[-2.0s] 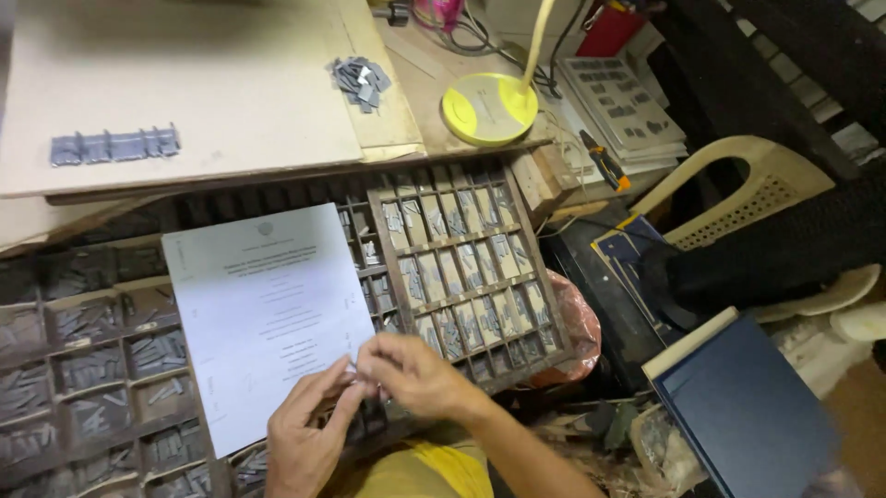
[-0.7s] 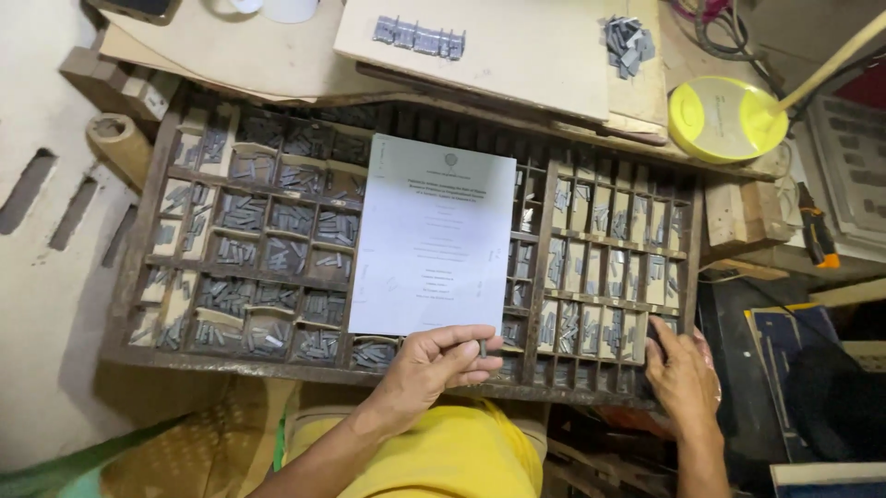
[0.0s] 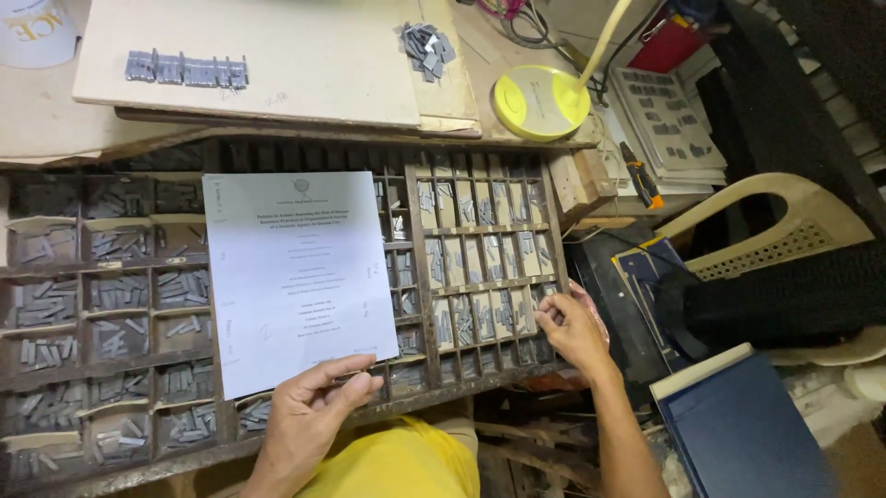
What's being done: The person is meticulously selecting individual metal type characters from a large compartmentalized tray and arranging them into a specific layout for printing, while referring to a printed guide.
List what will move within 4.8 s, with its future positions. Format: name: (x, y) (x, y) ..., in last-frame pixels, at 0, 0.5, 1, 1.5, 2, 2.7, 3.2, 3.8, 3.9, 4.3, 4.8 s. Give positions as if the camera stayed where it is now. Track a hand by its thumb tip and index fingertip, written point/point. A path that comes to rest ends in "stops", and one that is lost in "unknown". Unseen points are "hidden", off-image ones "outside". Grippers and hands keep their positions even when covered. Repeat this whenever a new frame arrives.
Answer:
small stack of metal type: (374, 373) (388, 374) (404, 375) (422, 375) (368, 274) (269, 90) (258, 86) stops
single metal type piece: (541, 310) (506, 342) (460, 360) hidden hidden hidden hidden hidden hidden hidden hidden
left hand: (367, 383)/(373, 358) (415, 388)/(416, 356) (427, 387)/(426, 357) (412, 387)/(409, 360) (413, 436)/(414, 374) (104, 165)/(95, 114) (119, 102)/(128, 46) (124, 96)/(148, 62) (139, 97)/(160, 66) (132, 101)/(144, 59) (92, 246)/(26, 197)
right hand: (539, 314)/(544, 319) (518, 345)/(515, 331) (476, 359)/(466, 363) (447, 368)/(421, 371) (419, 378)/(410, 367) (291, 99)/(292, 97) (269, 88)/(259, 76) (262, 112)/(239, 44) (270, 113)/(246, 46) (268, 106)/(242, 34) (456, 66)/(460, 64)

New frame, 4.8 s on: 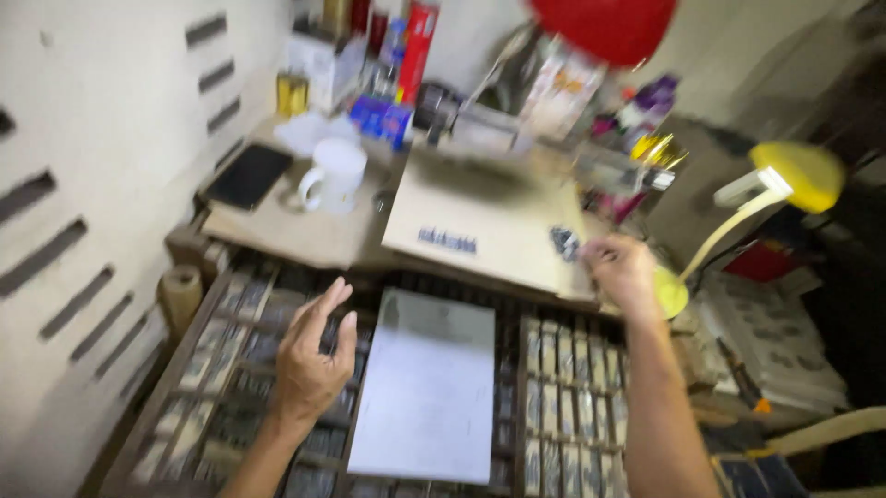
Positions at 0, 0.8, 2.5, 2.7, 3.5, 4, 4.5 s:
small stack of metal type: hidden hidden hidden hidden (253, 379) (338, 408) (453, 447)
left hand: (350, 318)/(339, 283) (279, 436)/(278, 403) (234, 390)/(237, 383) (254, 382)/(258, 375) (243, 390)/(245, 379) (248, 374)/(243, 371) (445, 458)/(452, 440)
right hand: (582, 251)/(584, 250) (487, 240)/(487, 257) unknown

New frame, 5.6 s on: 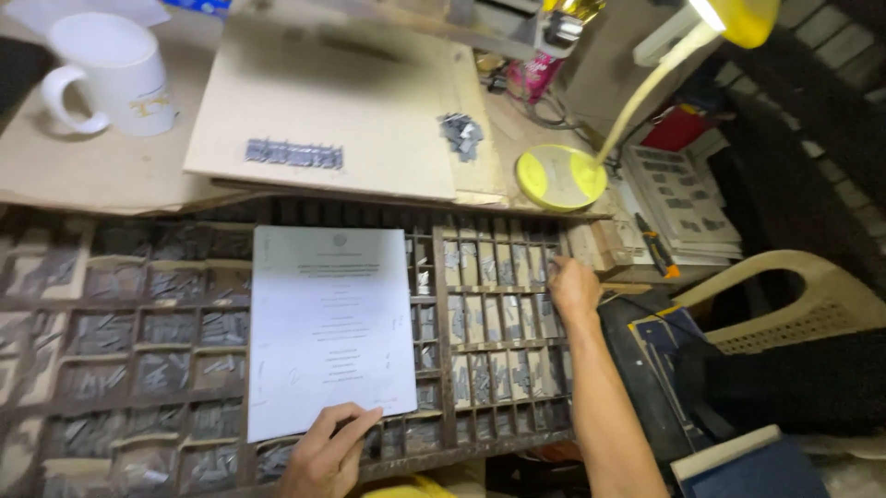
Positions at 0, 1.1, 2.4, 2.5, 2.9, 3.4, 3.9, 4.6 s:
single metal type piece: hidden hidden hidden hidden hidden (551, 326) (540, 386) hidden
left hand: (358, 437)/(379, 408) (430, 435)/(441, 407) (387, 451)/(407, 431) (383, 458)/(400, 429) (385, 454)/(398, 426) (385, 450)/(392, 423) (432, 425)/(434, 400) (440, 464)/(453, 444)
right hand: (552, 267)/(552, 260) (508, 392)/(501, 379) (540, 342)/(535, 328) (567, 328)/(555, 306) (553, 324)/(552, 305) (554, 328)/(550, 329) (548, 385)/(546, 371) (461, 455)/(442, 458)

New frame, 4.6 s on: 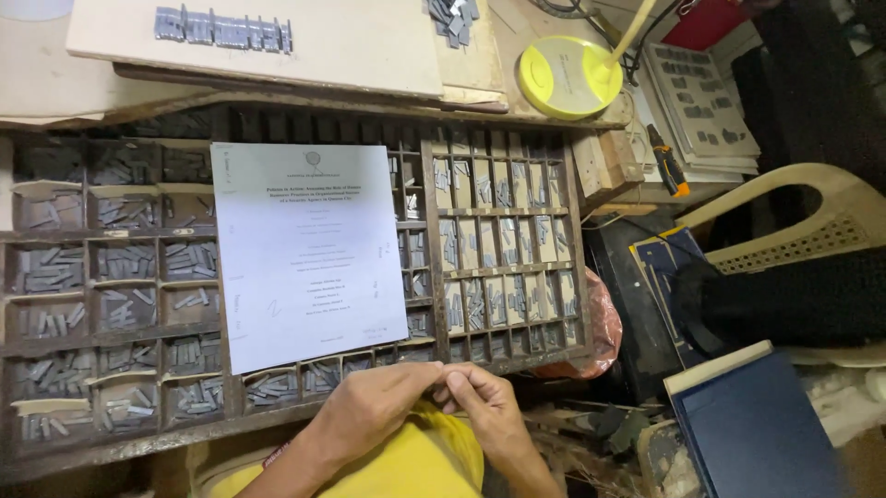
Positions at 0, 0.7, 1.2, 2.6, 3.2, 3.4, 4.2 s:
small stack of metal type: hidden (381, 363) (380, 366) hidden (390, 368) (393, 370) (404, 375)
single metal type piece: hidden hidden hidden hidden (556, 255) (502, 301) (434, 361)
left hand: (429, 387)/(442, 368) (384, 372)/(375, 339) (387, 375)/(372, 338) (392, 384)/(404, 363) (397, 377)/(384, 335) (396, 381)/(383, 338) (410, 385)/(404, 356)
right hand: (451, 377)/(432, 380) (458, 316)/(455, 292) (468, 328)/(467, 323) (576, 289)/(568, 271) (561, 260)/(560, 250) (509, 310)/(505, 298) (447, 362)/(437, 354)

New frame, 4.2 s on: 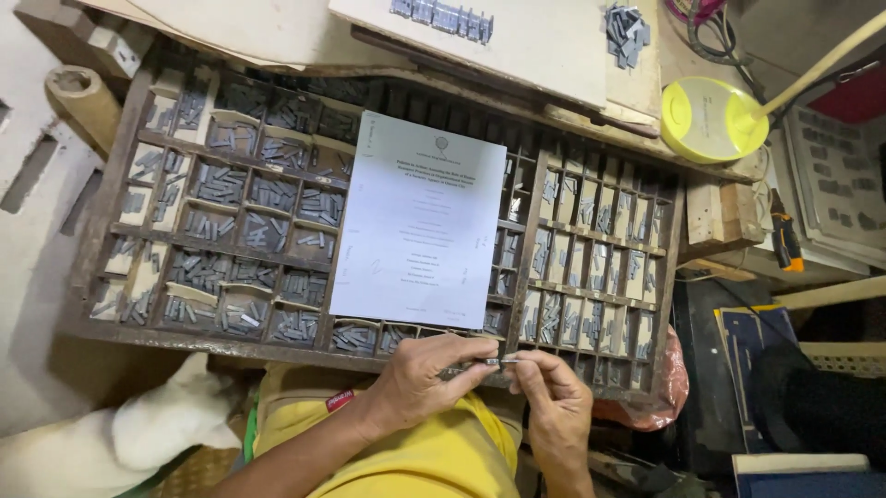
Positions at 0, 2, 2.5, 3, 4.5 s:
small stack of metal type: (490, 361) hidden (539, 32) (494, 32) (510, 44)
left hand: (492, 372)/(496, 344) (457, 355)/(469, 327) unknown

